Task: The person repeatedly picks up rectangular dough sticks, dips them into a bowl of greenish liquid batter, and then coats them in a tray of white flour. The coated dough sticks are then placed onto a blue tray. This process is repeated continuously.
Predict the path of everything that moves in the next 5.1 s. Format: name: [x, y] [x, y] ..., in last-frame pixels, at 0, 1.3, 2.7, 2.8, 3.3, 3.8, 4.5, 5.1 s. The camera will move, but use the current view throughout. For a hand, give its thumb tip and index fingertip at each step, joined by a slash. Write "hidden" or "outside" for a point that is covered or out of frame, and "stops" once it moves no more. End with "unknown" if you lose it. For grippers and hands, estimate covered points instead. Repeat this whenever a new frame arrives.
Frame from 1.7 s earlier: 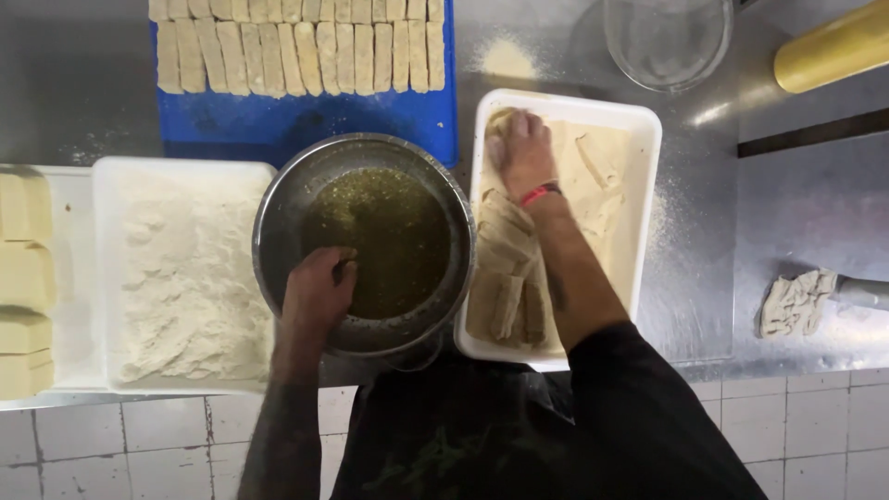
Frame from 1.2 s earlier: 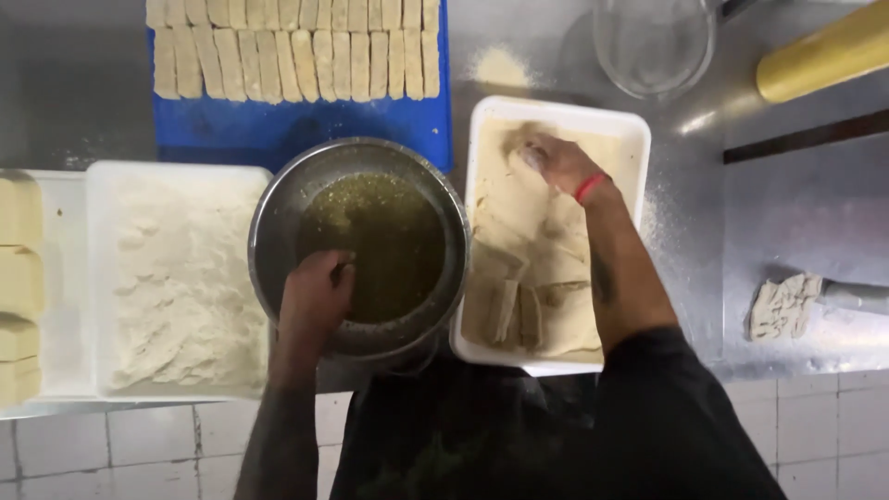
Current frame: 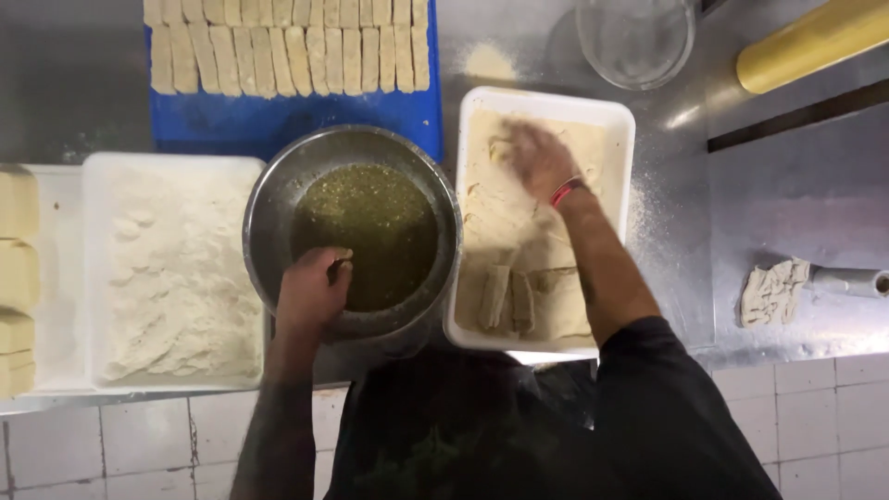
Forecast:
breaded dough stick: [501, 150] [488, 177] [500, 145] [496, 152] [503, 162] [503, 166] [534, 184] [450, 71]
left hand: [349, 262]/[347, 253] [352, 260]/[351, 250] [359, 264]/[363, 250] [367, 257]/[366, 250] [364, 263]/[363, 254] [357, 269]/[356, 259] [359, 284]/[354, 275] [396, 278]/[401, 279]
right hand: [497, 155]/[498, 127] [473, 188]/[485, 163] [506, 164]/[513, 122] [492, 180]/[506, 139] [490, 188]/[506, 175] [510, 175]/[523, 173] [557, 162]/[545, 169] [433, 98]/[436, 83]

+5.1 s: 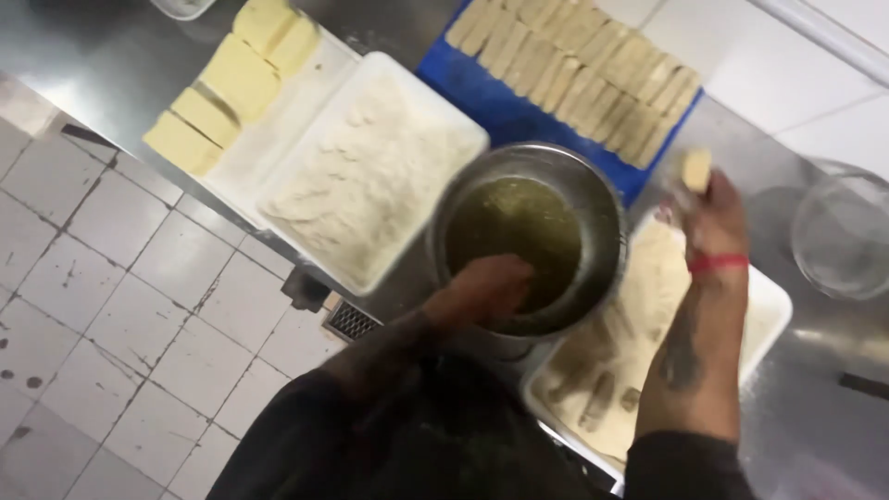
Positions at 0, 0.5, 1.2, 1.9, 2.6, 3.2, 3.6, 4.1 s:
breaded dough stick: [696, 171] [452, 101] [429, 81] [427, 62] [438, 57] stops
breaded dough stick: [712, 303] [712, 303] [712, 303] [712, 303] [715, 313] [720, 296] [709, 329] [616, 109]
left hand: [520, 292]/[520, 296] [517, 277]/[530, 272] [507, 247]/[526, 248] [515, 239]/[512, 259] [519, 281]/[527, 274] [540, 306]/[545, 291] [532, 301]/[531, 287] [528, 313]/[535, 317]
right hand: [669, 182]/[679, 173] [451, 108]/[451, 96] [436, 91]/[423, 75] [426, 73]/[410, 57] [708, 325]/[722, 327] [706, 304]/[713, 305] [732, 303]/[716, 303] [610, 117]/[609, 114]

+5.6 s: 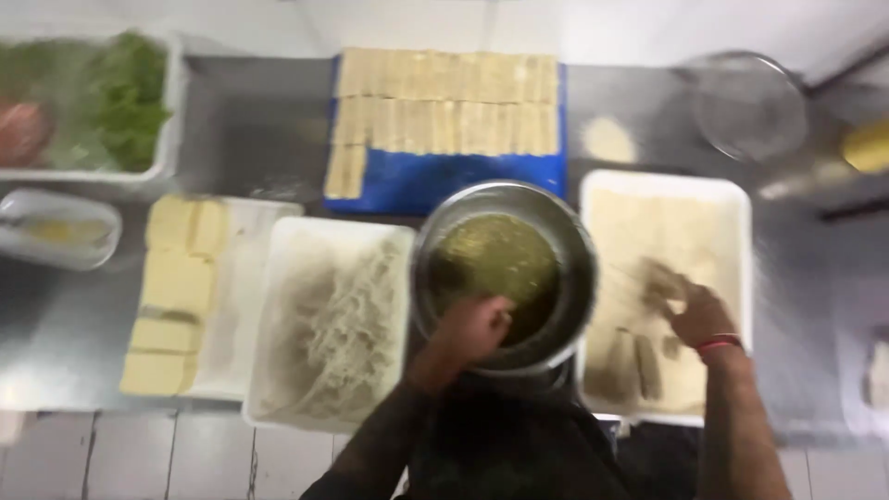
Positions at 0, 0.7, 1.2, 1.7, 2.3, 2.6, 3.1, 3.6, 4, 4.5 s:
breaded dough stick: [664, 289] [657, 273] [658, 271] [702, 276] [684, 258] [518, 123] [380, 183] [369, 177] [371, 169] [371, 169]
left hand: [506, 318]/[510, 307] [506, 317]/[498, 322] [511, 316]/[501, 320] [512, 315]/[502, 321] [511, 315]/[502, 311] [518, 323]/[520, 328] [508, 308]/[514, 302] [507, 310]/[509, 307] [510, 317]/[512, 312] [501, 307]/[497, 298]
right hand: [654, 300]/[669, 277] [650, 291]/[647, 262] [657, 287]/[666, 265] [738, 255]/[719, 246] [689, 240]/[675, 237] [508, 151]/[523, 115] [384, 179]/[366, 167] [367, 157]/[356, 154] [538, 129]/[531, 118] [676, 350]/[669, 348]

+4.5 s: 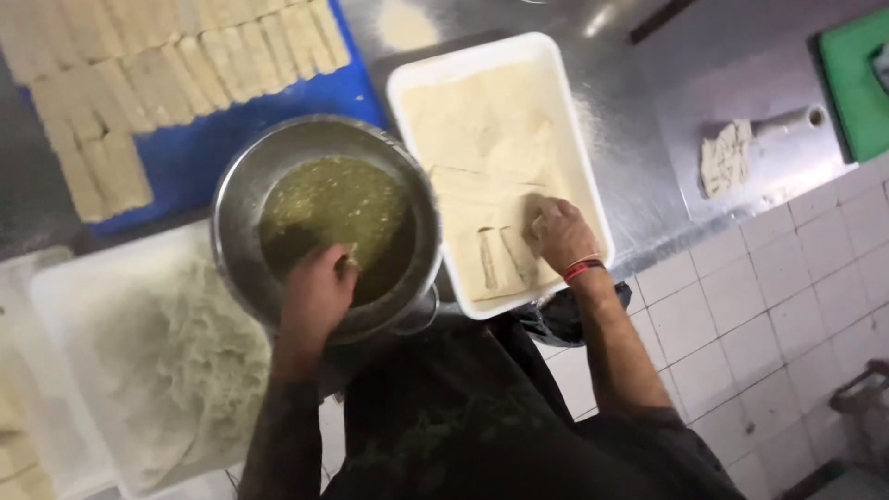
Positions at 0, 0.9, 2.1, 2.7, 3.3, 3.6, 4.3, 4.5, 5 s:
breaded dough stick: [536, 218] [560, 202] [172, 179] [162, 169] [180, 166] [159, 167] [151, 156] stops
breaded dough stick: [518, 254] [518, 254] [518, 254] [518, 254] [518, 254] [518, 254] [518, 254] [523, 242] [547, 200]
left hand: [355, 265]/[348, 256] [361, 279]/[349, 281] [356, 274]/[354, 261] [350, 267]/[348, 258] [373, 269]/[370, 252] [359, 267]/[361, 252] [349, 262]/[341, 245] [368, 264]/[362, 249] [365, 270]/[352, 258]
right hand: [539, 227]/[534, 226] [560, 205]/[549, 185] [168, 185]/[157, 191] [142, 161]/[130, 166] [160, 156]/[158, 160] [137, 152]/[119, 156] [536, 237]/[550, 207] [515, 252]/[522, 226] [565, 188]/[552, 167]

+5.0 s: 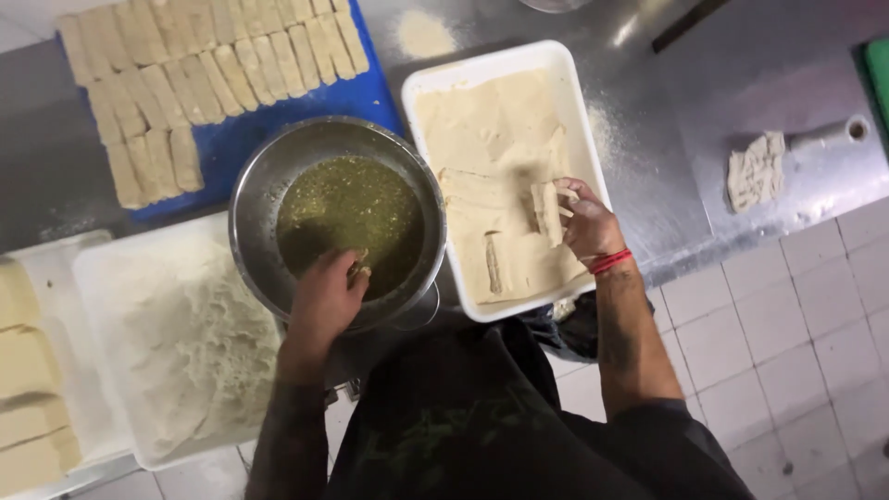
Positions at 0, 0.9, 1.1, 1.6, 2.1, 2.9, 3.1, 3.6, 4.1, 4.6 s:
breaded dough stick: [550, 212] [532, 143] [542, 135] [382, 57] [224, 161] [194, 151] stops
breaded dough stick: hidden hidden hidden hidden hidden hidden hidden [539, 198] [542, 173] [537, 147]
left hand: [369, 273]/[357, 261] [363, 254]/[356, 244] [360, 254]/[354, 249] [379, 267]/[376, 252] [363, 262]/[363, 242] [386, 280]/[375, 250] [372, 266]/[374, 253] [393, 275]/[395, 252] [383, 277]/[379, 261] [376, 273]/[368, 258]
right hand: [570, 201]/[559, 181] [532, 153]/[543, 138] [556, 134]/[554, 126] [389, 78]/[387, 60] [217, 161]/[214, 169] [358, 31]/[338, 5] [516, 157]/[518, 132] [518, 215]/[531, 192] [542, 143]/[515, 146] [563, 111]/[522, 116]

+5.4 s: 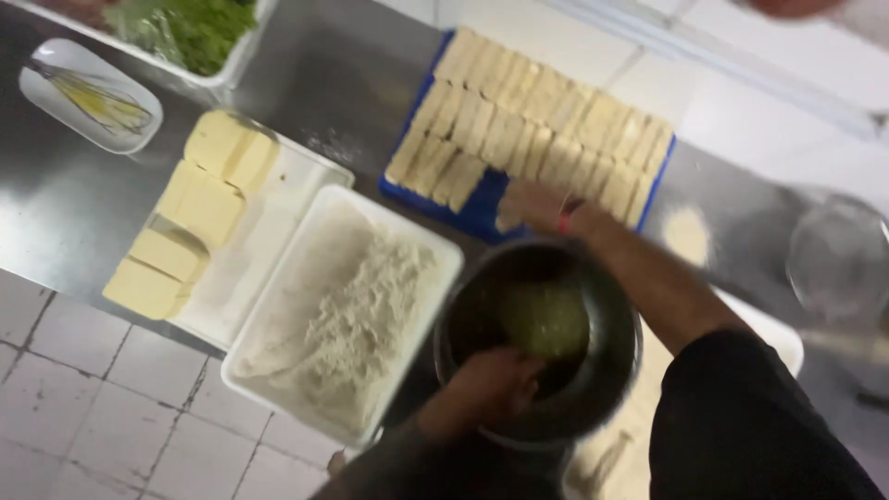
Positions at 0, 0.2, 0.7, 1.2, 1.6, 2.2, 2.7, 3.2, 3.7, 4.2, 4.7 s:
breaded dough stick: [510, 215] [482, 216] [478, 195] [486, 190] stops
breaded dough stick: hidden hidden hidden hidden [609, 449] [708, 469] [684, 426] [723, 420] [556, 200] [502, 202] [498, 204]
left hand: [533, 389]/[541, 372] [530, 382]/[532, 369] [527, 377]/[543, 353] [512, 351]/[511, 336] [534, 371]/[536, 351] [517, 380]/[519, 359] [516, 377]/[514, 356] [511, 373]/[514, 353] [520, 370]/[516, 354] [529, 370]/[534, 357] [517, 363]/[527, 352]
right hand: [503, 221]/[511, 222] [468, 224]/[467, 214] [464, 198]/[473, 189] [684, 377]/[699, 372] [583, 438]/[622, 446] [692, 460]/[712, 446] [664, 422]/[678, 420] [713, 419]/[721, 393] [566, 207]/[565, 199] [496, 216]/[499, 195] [502, 207]/[490, 202]

